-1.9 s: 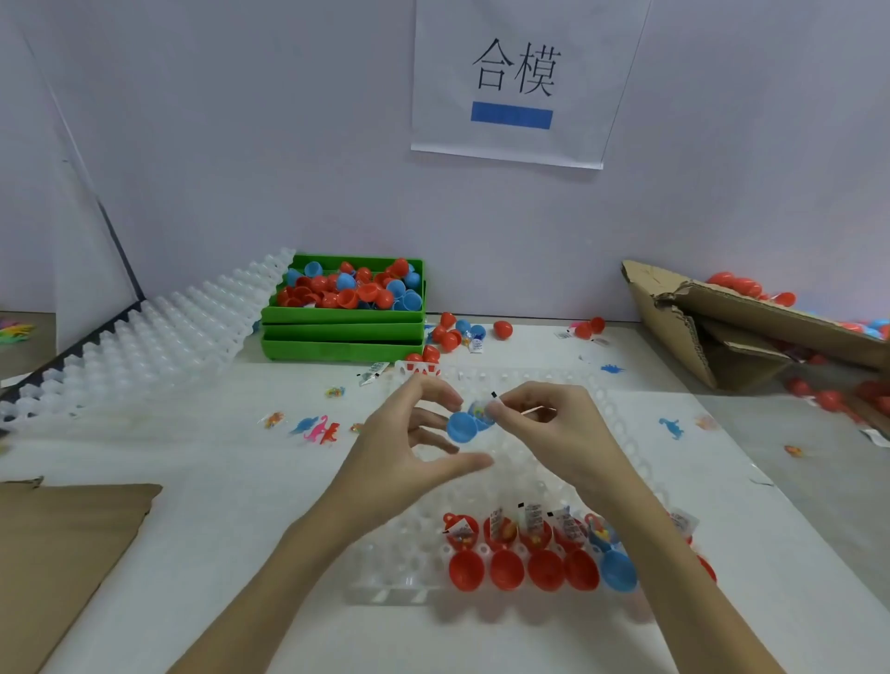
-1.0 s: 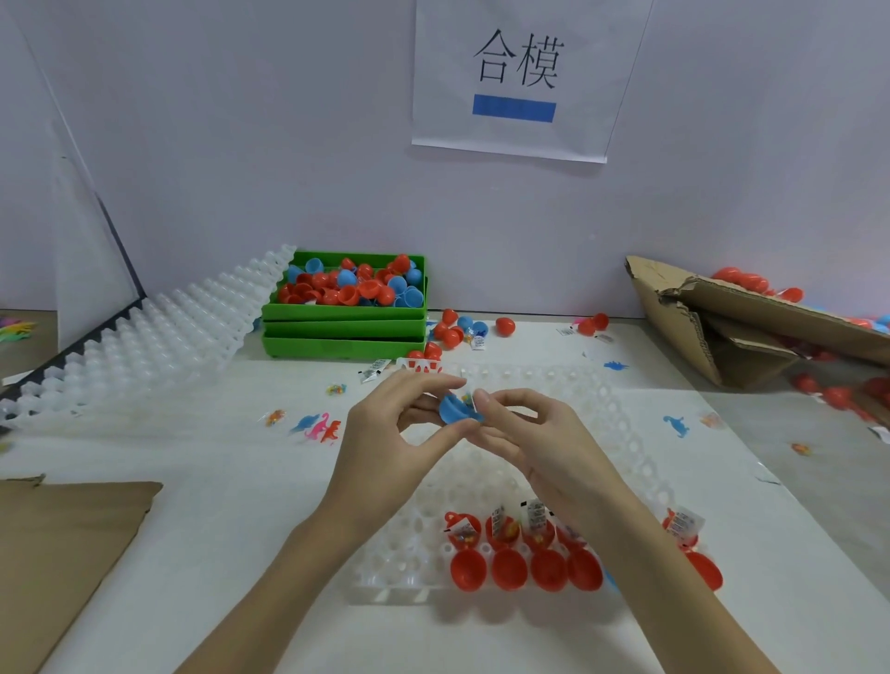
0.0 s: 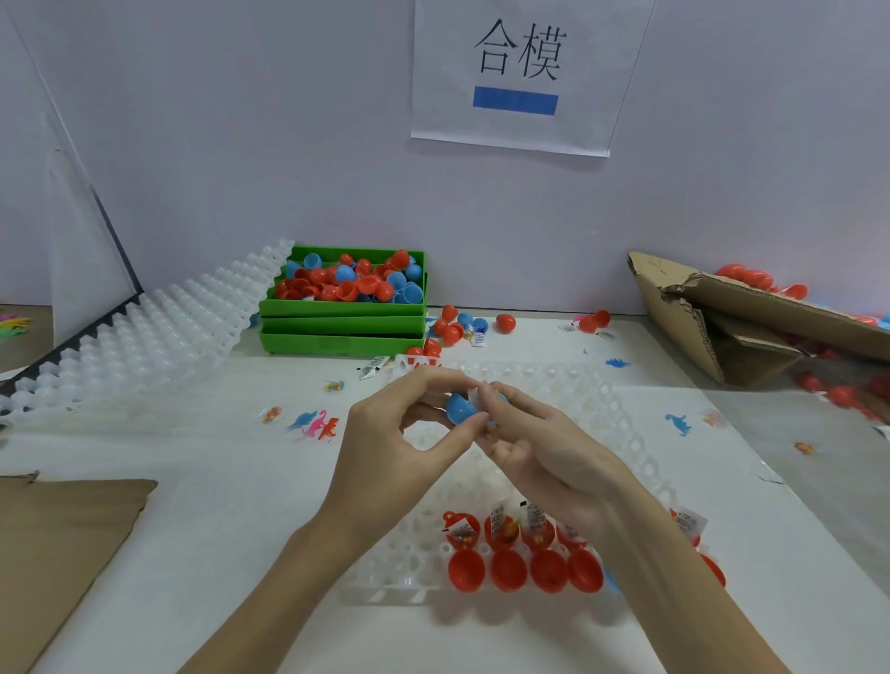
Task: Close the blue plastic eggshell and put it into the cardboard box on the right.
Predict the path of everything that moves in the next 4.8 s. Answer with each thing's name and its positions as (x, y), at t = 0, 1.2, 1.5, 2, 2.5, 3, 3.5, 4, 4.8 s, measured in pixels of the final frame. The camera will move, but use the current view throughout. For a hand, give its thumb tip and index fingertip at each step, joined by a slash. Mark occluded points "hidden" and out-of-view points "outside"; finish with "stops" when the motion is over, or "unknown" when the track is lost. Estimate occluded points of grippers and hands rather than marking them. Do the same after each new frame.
blue plastic eggshell: (464, 409) (462, 412) (457, 416) (458, 428) (455, 432) (453, 439) (452, 439) (463, 421) (456, 392)
small white paper slip: hidden (472, 394) (463, 393) (448, 391) (434, 389) hidden hidden hidden hidden
left hand: (481, 415)/(473, 381) (461, 400)/(458, 400) (456, 398)/(455, 399) (441, 407)/(445, 399) (420, 379)/(422, 384) (449, 407)/(447, 412) (450, 409)/(456, 403) (455, 384)/(460, 386) (456, 401)/(459, 363)
right hand: (479, 391)/(461, 394) (476, 403)/(459, 399) (470, 405)/(451, 405) (475, 410)/(455, 409) (471, 409)/(452, 409) (464, 413)/(443, 409) (463, 416)/(443, 405) (482, 390)/(468, 400) (480, 396)/(459, 371)

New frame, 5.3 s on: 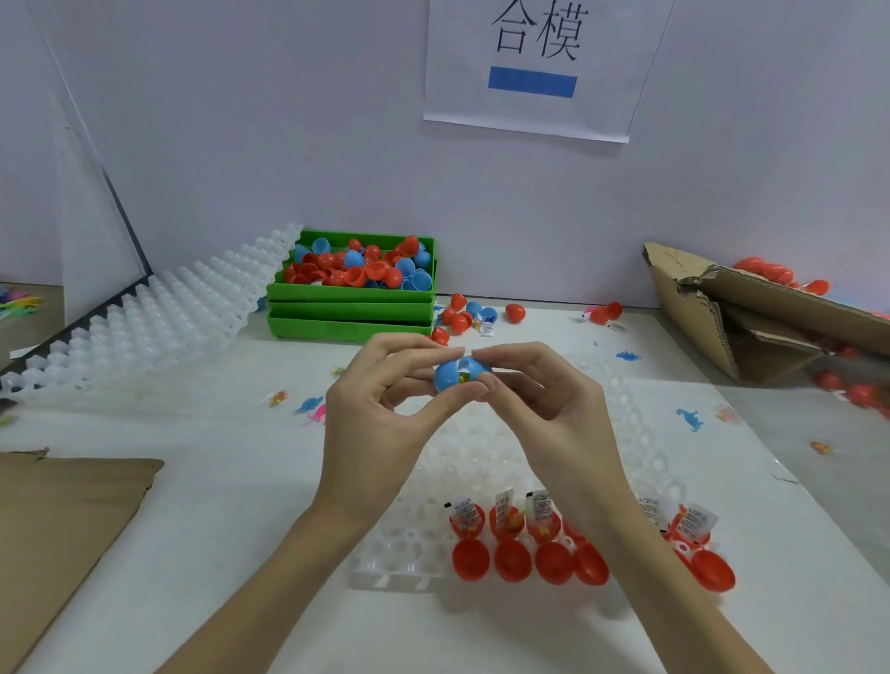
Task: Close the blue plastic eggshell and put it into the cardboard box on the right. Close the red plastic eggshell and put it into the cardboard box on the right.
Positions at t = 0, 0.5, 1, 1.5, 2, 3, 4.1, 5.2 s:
blue plastic eggshell: (459, 374) (471, 371) (469, 383) (475, 397) (473, 402) (469, 387) hidden hidden
red plastic eggshell: (469, 542) (469, 542) (469, 542) (469, 542) (469, 542) (469, 542) (469, 542) (461, 521)
left hand: (475, 383)/(457, 343) (469, 390)/(464, 336) (462, 402)/(455, 350) (463, 408)/(456, 374) (460, 417)/(453, 383) (450, 365)/(476, 389) (388, 339)/(428, 385) (409, 350)/(432, 394)
right hand: (481, 379)/(476, 357) (490, 376)/(482, 351) (445, 405)/(458, 362) (463, 405)/(456, 407) (449, 413)/(452, 393) (455, 400)/(467, 363) (603, 292)/(583, 289) (455, 481)/(466, 488)

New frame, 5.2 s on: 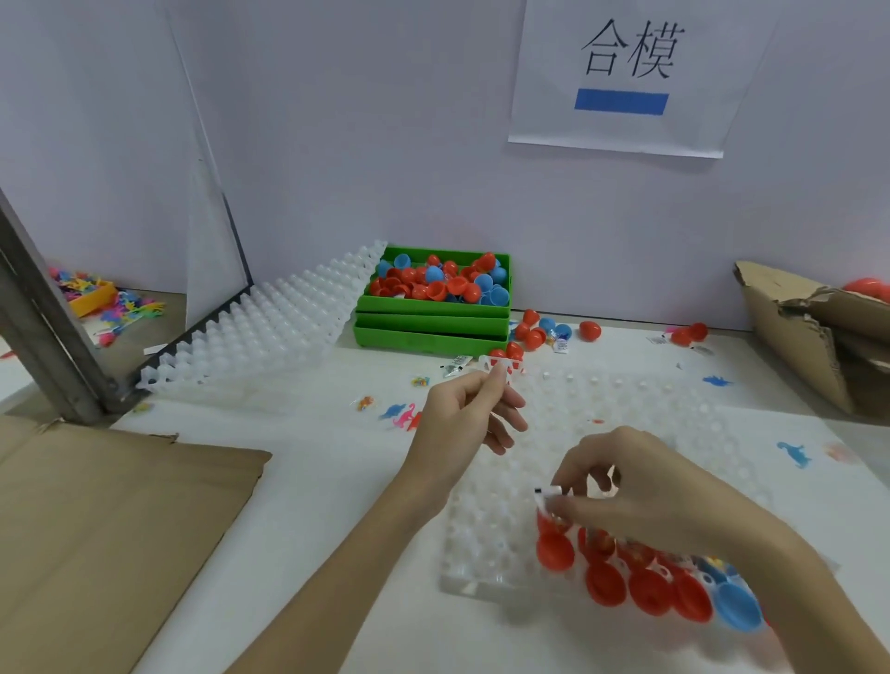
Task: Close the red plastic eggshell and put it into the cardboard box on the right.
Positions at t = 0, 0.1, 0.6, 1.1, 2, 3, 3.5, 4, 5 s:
red plastic eggshell: (553, 536) (558, 494) (543, 416) (539, 408) (551, 417) (556, 410) (557, 411) (558, 403) (555, 395)
left hand: (500, 364)/(519, 408) (509, 365)/(526, 408) (561, 427)/(545, 402) (545, 413)/(554, 372) (558, 431)/(562, 382) (552, 422)/(544, 372) (558, 426)/(553, 390) (554, 418)/(548, 392) (558, 414)/(540, 376)
right hand: (546, 496)/(555, 503) (554, 459)/(560, 470) (562, 408)/(571, 427) (571, 408)/(557, 412) (562, 409)/(554, 405) (581, 410)/(565, 397) (563, 416)/(554, 393) (569, 399)/(561, 384) (565, 398)/(567, 381)

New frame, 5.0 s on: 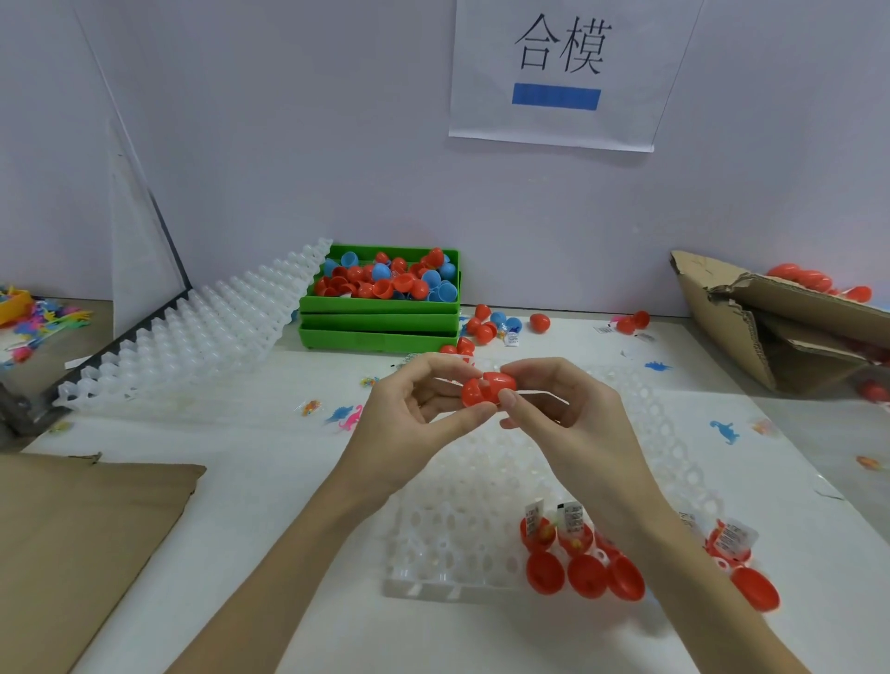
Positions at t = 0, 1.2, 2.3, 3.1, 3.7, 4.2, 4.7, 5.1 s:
red plastic eggshell: (488, 391) (487, 392) (488, 395) (515, 379) (490, 380) (475, 390) (464, 403) (472, 402)
left hand: (493, 409)/(477, 372) (490, 409)/(478, 383) (492, 410)/(475, 383) (489, 400)/(495, 364) (489, 386)/(501, 334) (466, 392)/(507, 360) (449, 419)/(471, 400) (465, 410)/(481, 391)
right hand: (501, 393)/(503, 375) (498, 396)/(500, 376) (471, 413)/(489, 376) (500, 395)/(501, 350) (490, 402)/(484, 342) (471, 409)/(470, 361) (455, 430)/(468, 352) (463, 428)/(488, 346)

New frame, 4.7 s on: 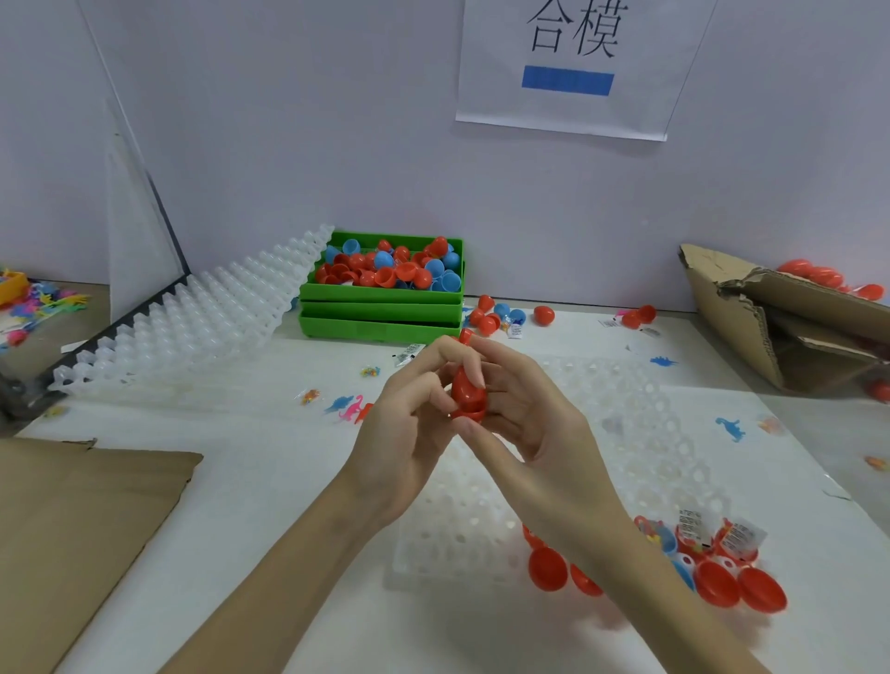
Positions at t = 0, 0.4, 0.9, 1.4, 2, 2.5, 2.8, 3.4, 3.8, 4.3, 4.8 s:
red plastic eggshell: (469, 395) (477, 394) (489, 374) (488, 373) (481, 383) (488, 380) (492, 383) (484, 381) (475, 379) (485, 380) (486, 378)
left hand: (452, 411)/(475, 392) (469, 402)/(486, 383) (492, 387)/(486, 344) (482, 388)/(484, 345) (479, 388)/(484, 368) (489, 400)/(480, 358) (495, 405)/(489, 359) (509, 406)/(482, 331) (502, 396)/(491, 343) (498, 410)/(497, 342) (496, 398)/(495, 349)
right hand: (458, 422)/(473, 342) (466, 421)/(494, 336) (500, 384)/(499, 360) (510, 374)/(502, 363) (494, 388)/(495, 380) (502, 382)/(496, 363) (502, 390)/(497, 369) (481, 396)/(499, 384) (485, 389)/(473, 360) (500, 383)/(472, 377) (504, 383)/(464, 388)

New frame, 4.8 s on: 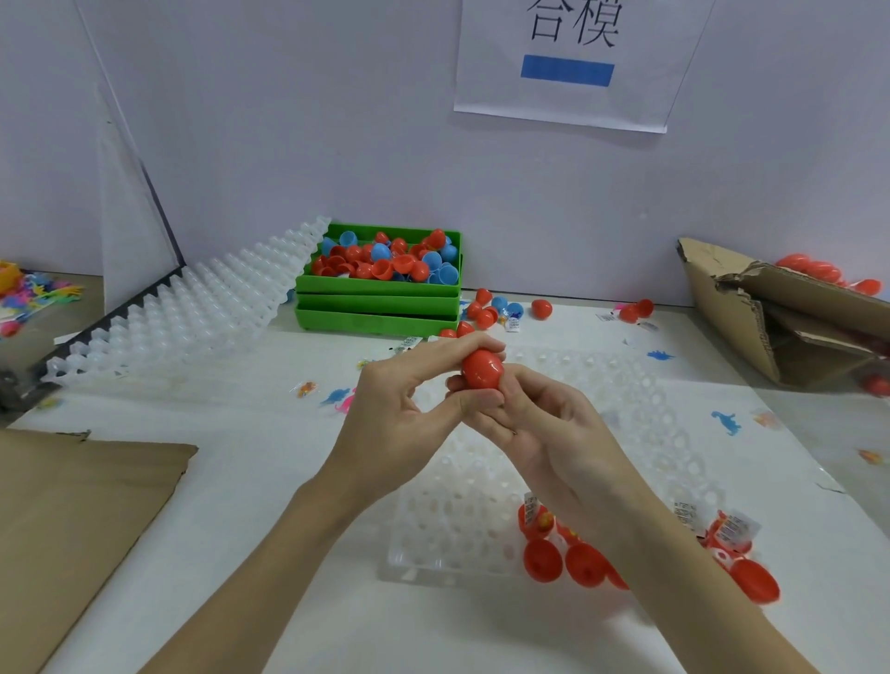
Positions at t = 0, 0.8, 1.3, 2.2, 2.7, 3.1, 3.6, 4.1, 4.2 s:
red plastic eggshell: (483, 370) (490, 365) (490, 371) (517, 363) hidden hidden hidden hidden hidden
red plastic eggshell: (540, 542) (540, 542) (540, 542) (540, 542) (540, 542) (540, 542) (540, 542) (531, 419) (527, 410)
left hand: (492, 390)/(492, 341) (502, 384)/(505, 327) (492, 396)/(496, 343) (489, 390)/(488, 339) (462, 379)/(478, 391) (468, 389)/(481, 404) (469, 390)/(481, 407) (546, 459)/(523, 403) (533, 434)/(520, 400)
right hand: (501, 375)/(461, 380) (503, 365)/(479, 340) (507, 367)/(476, 363) (522, 362)/(509, 356) (659, 265)/(638, 267) (527, 430)/(523, 431) (527, 504)/(529, 495) (535, 395)/(538, 405) (531, 393)/(537, 402)

